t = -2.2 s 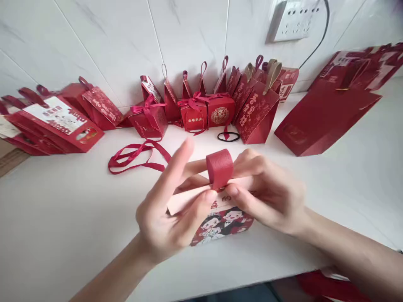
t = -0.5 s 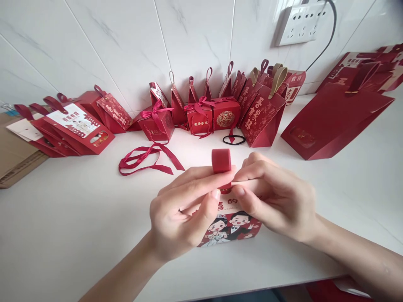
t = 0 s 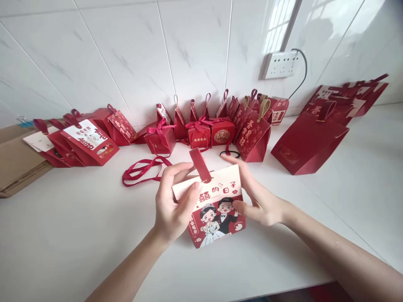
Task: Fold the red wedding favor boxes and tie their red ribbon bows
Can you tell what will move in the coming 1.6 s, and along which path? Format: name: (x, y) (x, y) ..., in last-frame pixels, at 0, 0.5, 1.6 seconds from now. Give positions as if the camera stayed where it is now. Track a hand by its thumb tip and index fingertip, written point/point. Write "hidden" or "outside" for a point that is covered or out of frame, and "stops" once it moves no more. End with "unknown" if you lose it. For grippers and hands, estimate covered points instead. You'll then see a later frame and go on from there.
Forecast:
red favor box with cream top and cartoon couple: (213, 206) (214, 173) (240, 161)
left hand: (199, 184)/(192, 167) (172, 165)/(181, 160) (213, 206)/(232, 192)
right hand: (233, 203)/(218, 159) (228, 160)/(222, 162) (245, 151)/(233, 161)

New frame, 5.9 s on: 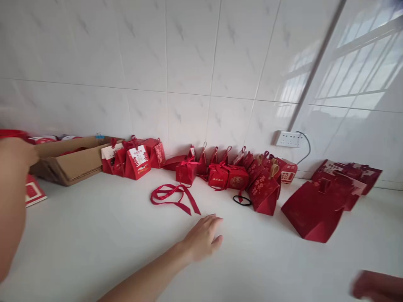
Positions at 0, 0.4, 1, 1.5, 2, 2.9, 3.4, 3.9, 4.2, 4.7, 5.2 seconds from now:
red favor box with white flap and window: (138, 162) (138, 162) (138, 162) (153, 149) (235, 203) (236, 218) (236, 218) (241, 218) (241, 218) (238, 214) (237, 214)
left hand: (221, 239)/(224, 222) (153, 193)/(155, 182) (140, 177)/(137, 165) (154, 165)/(154, 159) (215, 222)/(216, 227) (226, 223)/(226, 220) (226, 222)/(221, 225) (225, 206)/(224, 208) (230, 209)/(239, 197) (229, 208)/(239, 194) (230, 207)/(239, 193)

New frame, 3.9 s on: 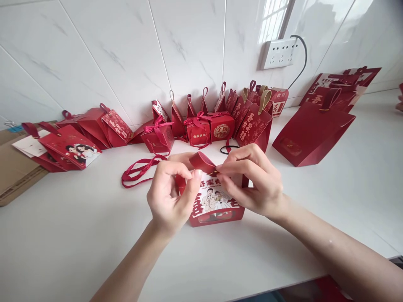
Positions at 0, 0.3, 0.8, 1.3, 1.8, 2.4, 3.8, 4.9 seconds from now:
red favor box with white flap and window: (214, 196) (217, 193) (208, 187) (207, 188) (210, 192) (211, 193) (212, 196) (210, 199)
left hand: (198, 172)/(194, 176) (207, 172)/(215, 153) (206, 171)/(215, 148) (206, 170)/(214, 146) (206, 171)/(214, 157) (204, 170)/(216, 150) (206, 170)/(203, 167) (198, 198)/(205, 182)
right hand: (224, 171)/(220, 175) (222, 173)/(220, 172) (220, 170)/(217, 173) (221, 167)/(219, 169) (217, 168)/(218, 172) (218, 169)/(217, 172) (218, 169)/(210, 172) (233, 190)/(215, 167)

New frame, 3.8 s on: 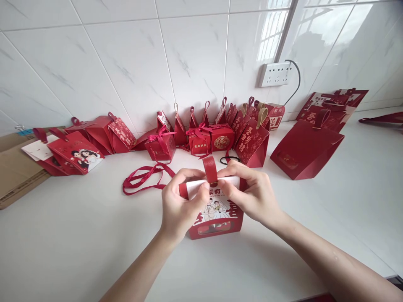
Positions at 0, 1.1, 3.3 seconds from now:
left hand: (207, 182)/(205, 179) (199, 209)/(206, 192) unknown
right hand: (219, 181)/(212, 183) (232, 202)/(216, 179) unknown

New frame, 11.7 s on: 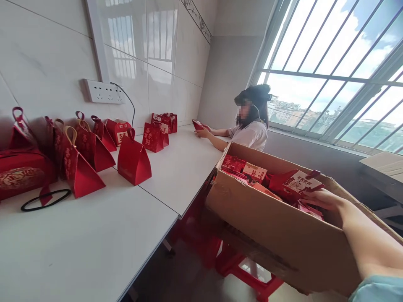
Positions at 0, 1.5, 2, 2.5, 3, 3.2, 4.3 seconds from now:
red triangular favor box with gold lettering and gold loop: (82, 172) (82, 172) (80, 177) (24, 230) outside (22, 233) outside

